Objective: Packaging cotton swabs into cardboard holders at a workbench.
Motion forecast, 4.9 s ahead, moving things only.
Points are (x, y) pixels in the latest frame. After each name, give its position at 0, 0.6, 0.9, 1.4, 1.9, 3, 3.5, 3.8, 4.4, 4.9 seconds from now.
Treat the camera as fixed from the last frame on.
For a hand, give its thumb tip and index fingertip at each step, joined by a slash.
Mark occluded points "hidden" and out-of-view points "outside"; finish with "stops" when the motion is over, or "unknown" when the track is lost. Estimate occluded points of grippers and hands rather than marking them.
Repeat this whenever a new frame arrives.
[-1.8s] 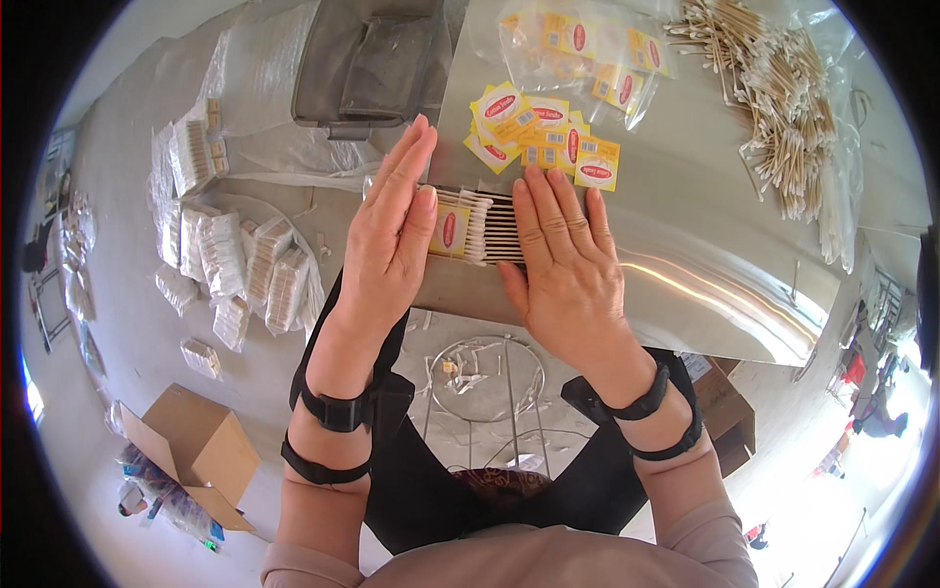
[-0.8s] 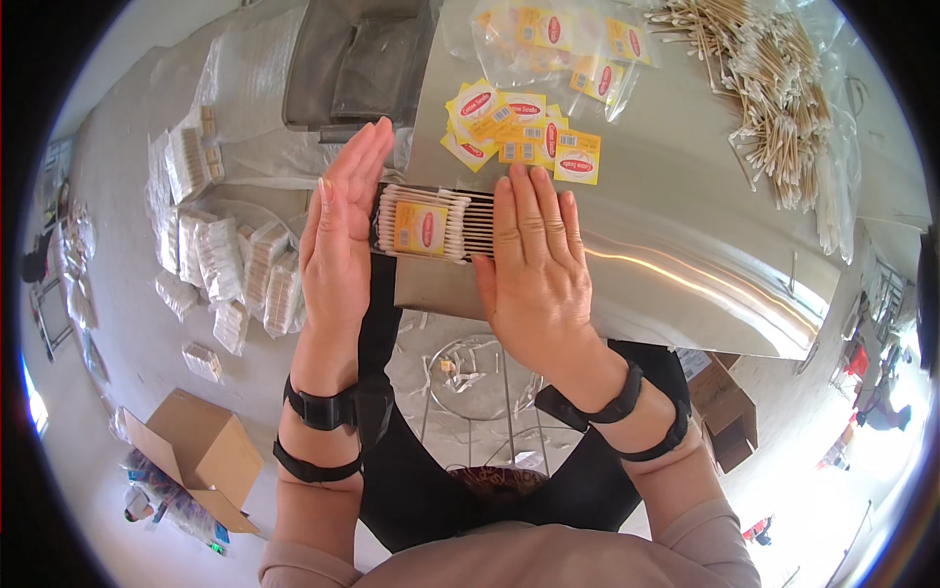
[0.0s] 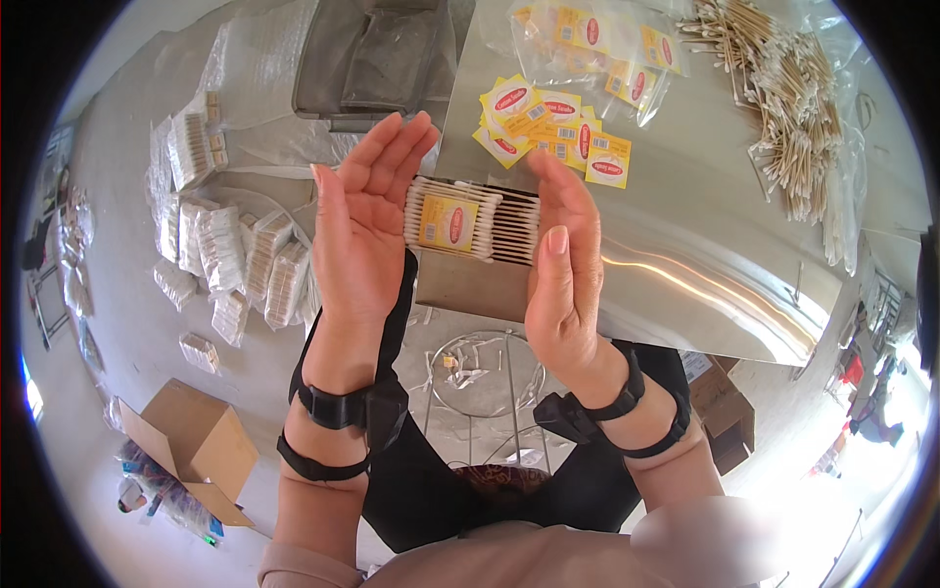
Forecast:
row of wooden cotton swabs: (507, 228) (469, 219) (467, 222) hidden hidden hidden hidden hidden hidden hidden
loose clump of cotton swabs: (796, 169) (796, 169) (796, 169) (796, 169) (796, 169) (777, 152) (733, 157) (749, 173) (721, 181) (721, 181)
left hand: (307, 165)/(398, 118) (299, 172)/(402, 117) (310, 182)/(413, 121) (293, 183)/(397, 118) (314, 174)/(398, 127) (660, 242)/(674, 221) (652, 224)/(671, 199) (645, 216)/(667, 192) (637, 217)/(665, 189) (625, 236)/(637, 226)
right hand: (558, 232)/(549, 159) (528, 220)/(509, 142) (539, 230)/(521, 153) (531, 225)/(514, 151) (485, 221)/(483, 162) (761, 174)/(772, 149) (736, 206)/(729, 183) (706, 218)/(725, 206) (674, 244)/(685, 234) (680, 257)/(699, 251)

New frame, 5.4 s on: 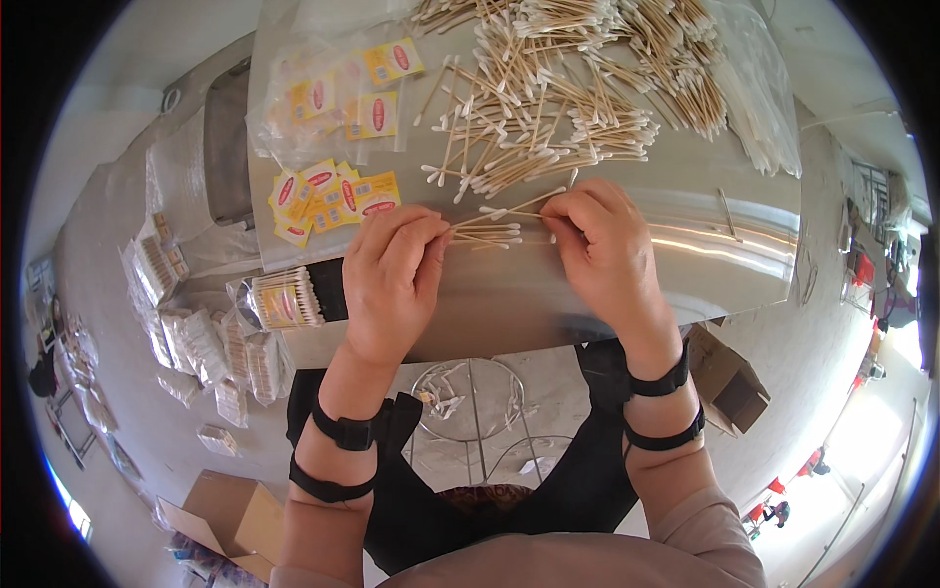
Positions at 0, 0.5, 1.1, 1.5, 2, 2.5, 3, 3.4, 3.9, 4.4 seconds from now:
row of wooden cotton swabs: (483, 234) (481, 240) (485, 236) (489, 238) (488, 238) (497, 245) (499, 249) (497, 255) (503, 250) (488, 257)
loose clump of cotton swabs: (546, 147) (546, 147) (546, 147) (546, 147) (546, 147) (546, 147) (546, 147) (546, 147) (556, 136) (547, 128)
left hand: (444, 236)/(439, 227) (436, 230)/(432, 226) (456, 256)/(455, 243) (458, 258)/(456, 250) (452, 236)/(453, 222) (474, 274)/(476, 262) (472, 269)/(481, 248) (472, 277)/(482, 256) (469, 266)/(481, 243) (440, 239)/(446, 216)
right hand: (557, 221)/(557, 215) (546, 223)/(544, 217) (551, 209)/(552, 202) (557, 215)/(562, 213) (559, 205)/(563, 202) (565, 216)/(582, 210) (581, 219)/(571, 205) (523, 238)/(503, 218) (554, 180)/(555, 163) (512, 226)/(514, 222)

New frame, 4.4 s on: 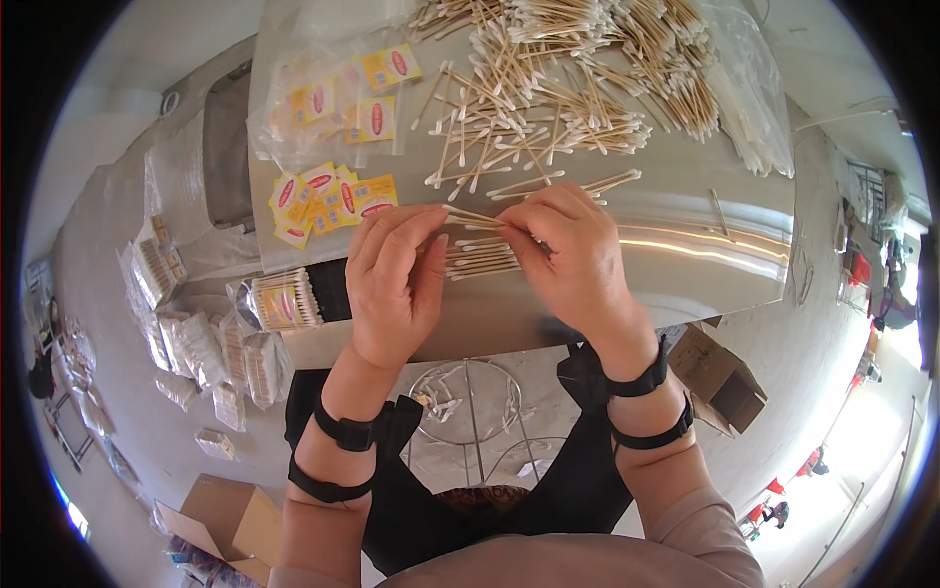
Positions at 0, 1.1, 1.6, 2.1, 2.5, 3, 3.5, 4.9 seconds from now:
row of wooden cotton swabs: (483, 259) (488, 264) (488, 265) (484, 268) (487, 265) (479, 264) (470, 265) (459, 264)
left hand: (436, 241)/(442, 218) (448, 244)/(460, 215) (449, 245)/(458, 218) (455, 245)/(470, 223) (453, 246)/(467, 229) (426, 235)/(440, 211) (404, 239)/(433, 197) (432, 295)/(454, 224)
right hand: (507, 229)/(509, 224) (531, 215)/(530, 198) (532, 216)/(534, 211) (521, 250)/(532, 243) (522, 250)/(532, 245) (516, 238)/(516, 233) (507, 233)/(502, 226) (538, 206)/(496, 199)

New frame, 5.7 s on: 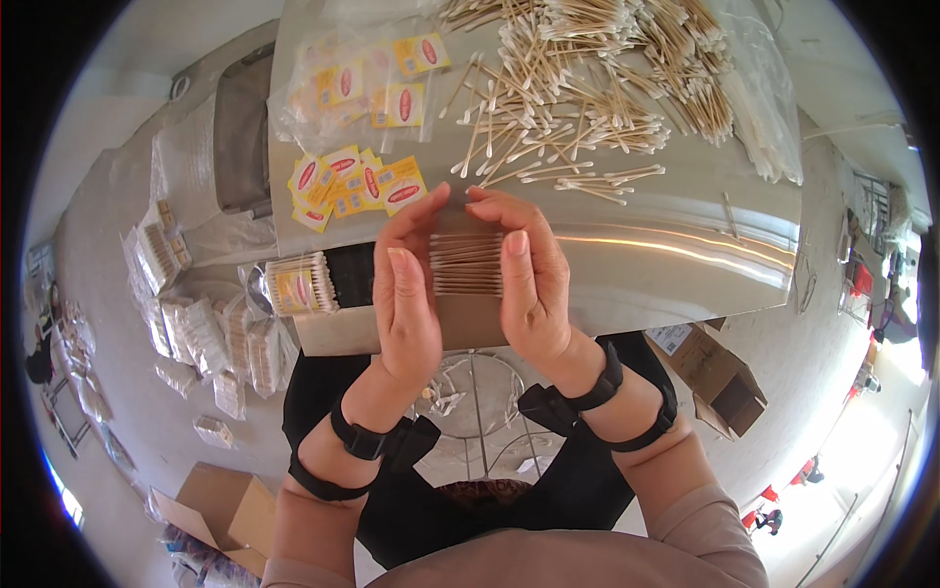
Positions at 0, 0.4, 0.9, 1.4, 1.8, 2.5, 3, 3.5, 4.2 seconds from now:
left hand: (396, 257)/(432, 194) (440, 268)/(466, 192) (419, 256)/(452, 185) (423, 255)/(453, 184) (422, 254)/(452, 183) (423, 253)/(452, 183) (430, 257)/(453, 189) (377, 248)/(404, 184) (399, 248)/(439, 191)
right hand: (503, 233)/(482, 210) (557, 192)/(548, 180) (521, 266)/(516, 278) (513, 272)/(531, 287) (516, 261)/(529, 278) (518, 247)/(519, 259) (578, 208)/(582, 199) (609, 199)/(612, 190) (512, 234)/(494, 200)

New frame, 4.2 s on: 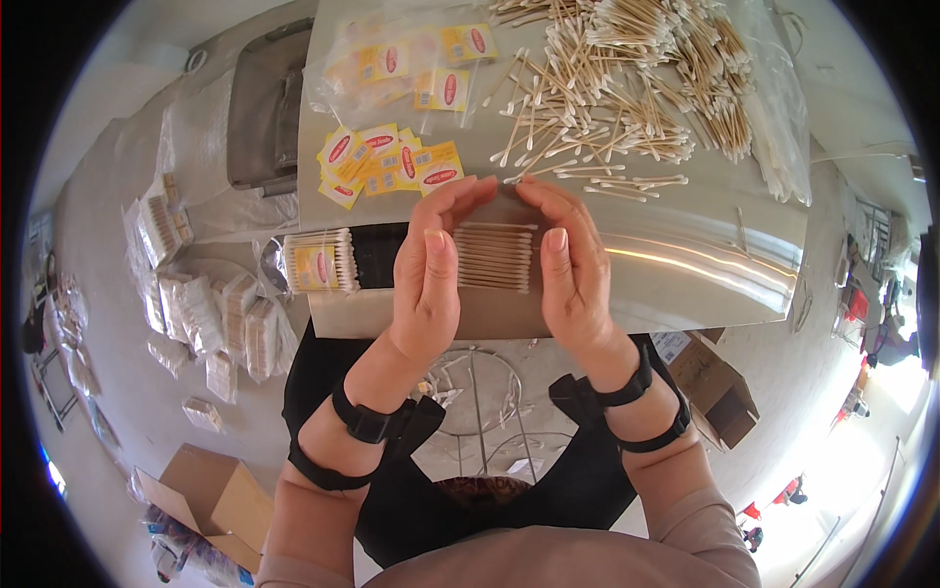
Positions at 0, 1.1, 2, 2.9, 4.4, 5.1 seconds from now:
clear swab packet with yellow label: (316, 263) (316, 263) (330, 260) (327, 261) (329, 257) (333, 254)
row of wooden cotton swabs: (492, 256) (491, 241) (393, 241) (374, 259) (349, 264) (349, 264)
left hand: (435, 231)/(473, 179) (385, 217)/(406, 167) (337, 233)/(326, 182) (327, 224)/(321, 185) (215, 254)/(262, 220) (218, 248)/(268, 215)
right hand: (545, 228)/(527, 194) (494, 265)/(507, 206) (404, 260)/(404, 201) (400, 226)/(404, 178) (393, 224)/(379, 181) (395, 222)/(378, 180)

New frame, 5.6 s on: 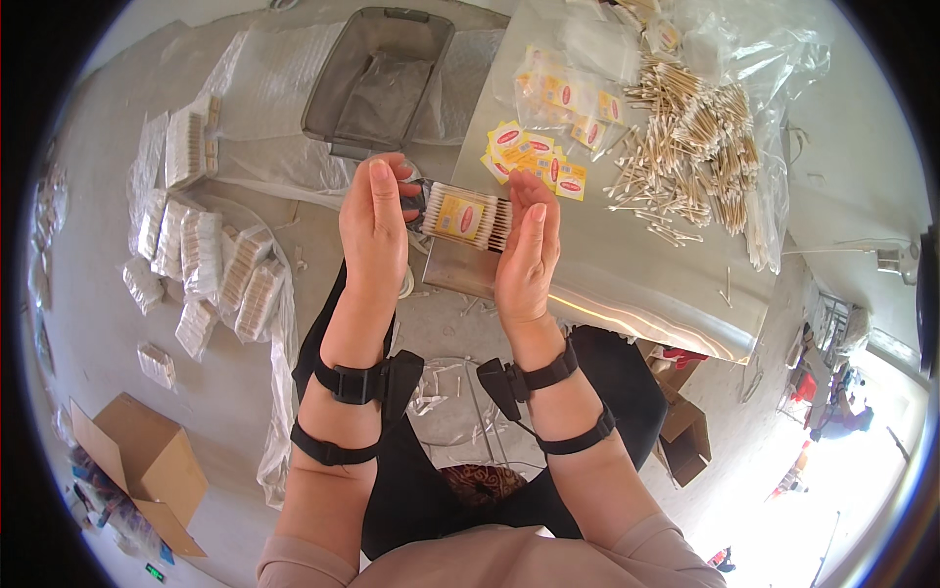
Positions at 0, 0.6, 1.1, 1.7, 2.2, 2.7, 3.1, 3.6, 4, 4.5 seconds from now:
clear swab packet with yellow label: (460, 216) (460, 216) (461, 216) (458, 216) (459, 216) (456, 214) (458, 212) (446, 209) (441, 205) (434, 200)
left hand: (376, 161)/(403, 159) (412, 167)/(444, 149) (383, 157)/(445, 141) (382, 154)/(440, 139) (428, 235)/(451, 160) (441, 213)/(459, 160) (450, 207)/(461, 159) (443, 209)/(466, 162) (436, 203)/(466, 158) (437, 196)/(462, 152)
right hand: (544, 205)/(522, 172) (553, 207)/(528, 171) (543, 208)/(520, 168) (535, 207)/(515, 167) (550, 213)/(532, 175) (469, 256)/(518, 197) (451, 253)/(502, 193) (433, 258)/(486, 185) (434, 251)/(485, 185) (428, 249)/(473, 188)

